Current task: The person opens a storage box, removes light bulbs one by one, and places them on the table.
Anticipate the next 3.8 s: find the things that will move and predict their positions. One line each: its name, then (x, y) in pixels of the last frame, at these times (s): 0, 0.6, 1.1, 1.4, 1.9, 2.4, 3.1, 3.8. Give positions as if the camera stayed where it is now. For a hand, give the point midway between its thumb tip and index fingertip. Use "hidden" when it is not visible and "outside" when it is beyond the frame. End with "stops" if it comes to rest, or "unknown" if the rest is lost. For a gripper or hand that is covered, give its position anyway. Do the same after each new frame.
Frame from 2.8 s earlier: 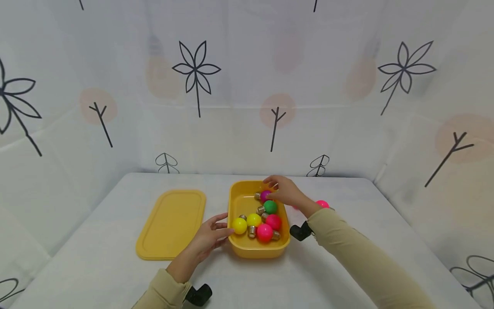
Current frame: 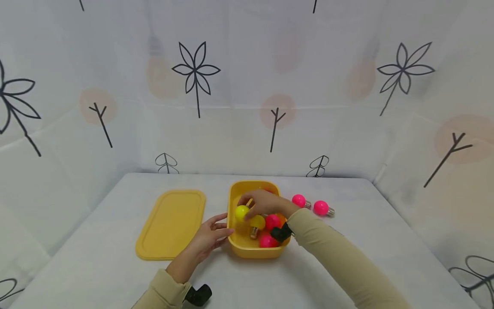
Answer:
yellow light bulb: (242, 211) (252, 196) (270, 194) (285, 197) (299, 203) (303, 209) (300, 211) (298, 215)
right hand: (248, 215) (257, 198) (276, 195) (291, 198) (306, 204) (309, 211) (310, 213) (306, 203)

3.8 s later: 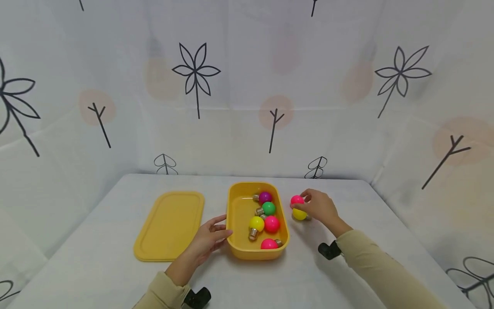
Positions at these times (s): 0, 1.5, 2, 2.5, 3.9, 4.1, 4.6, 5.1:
yellow light bulb: (255, 226) (255, 226) (255, 226) (255, 226) (255, 212) (257, 211) (270, 209) (286, 208)
right hand: (305, 203) (274, 196) (264, 205) (262, 220) (263, 211) (266, 210) (279, 209) (295, 208)

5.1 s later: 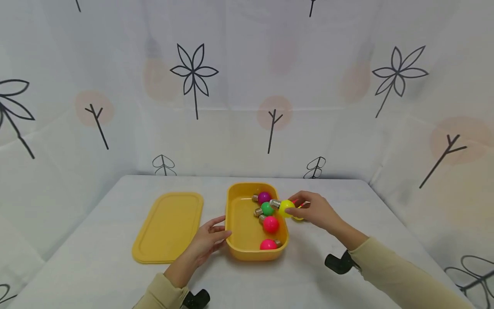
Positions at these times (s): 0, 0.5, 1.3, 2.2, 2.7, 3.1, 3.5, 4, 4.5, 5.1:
yellow light bulb: (285, 208) (303, 210) (327, 221) (327, 222) (323, 228) stops
right hand: (294, 207) (313, 210) (338, 219) (341, 219) (342, 211) (333, 204) (321, 198) (307, 194) (289, 192) (272, 198)

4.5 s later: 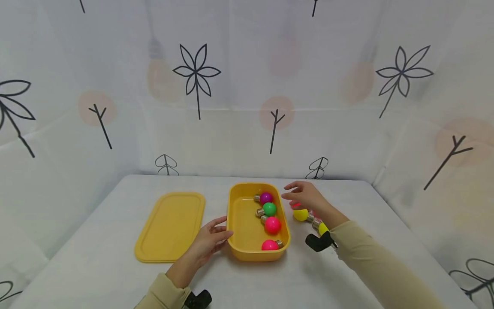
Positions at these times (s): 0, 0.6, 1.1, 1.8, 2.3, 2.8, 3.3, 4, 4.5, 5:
pink light bulb: (271, 225) (271, 225) (271, 225) (238, 221) (238, 222) (237, 228) (237, 232) (249, 220) (262, 213) (284, 215)
right hand: (291, 193) (274, 198) (263, 205) (252, 217) (247, 222) (245, 227) (245, 230) (258, 220) (271, 213) (293, 216)

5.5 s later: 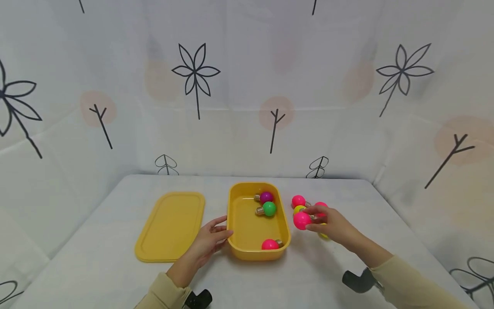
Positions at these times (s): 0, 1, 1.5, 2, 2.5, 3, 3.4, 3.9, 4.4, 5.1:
pink light bulb: (303, 221) (303, 231) (303, 231) (293, 224) stops
green light bulb: (268, 209) (268, 209) (268, 209) (268, 209) (268, 209) (268, 209) (268, 209) (268, 209) (266, 208) (248, 210)
right hand: (310, 222) (311, 231) (312, 231) (312, 228) (307, 217) (298, 209) (289, 200) (272, 196) (265, 194) (257, 209)

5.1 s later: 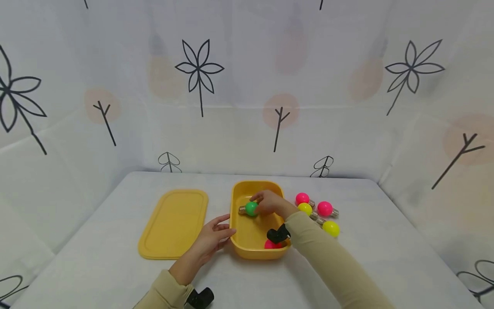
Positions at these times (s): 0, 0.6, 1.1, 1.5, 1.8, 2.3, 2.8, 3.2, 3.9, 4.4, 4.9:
green light bulb: (251, 209) (248, 211) (249, 204) (254, 203) (260, 204) (279, 210) (302, 211) (320, 212) (342, 218) (347, 223) (343, 227)
right hand: (260, 208) (257, 210) (259, 204) (264, 203) (272, 206) (290, 213) (313, 214) (331, 213) (355, 222) (361, 226) (355, 227)

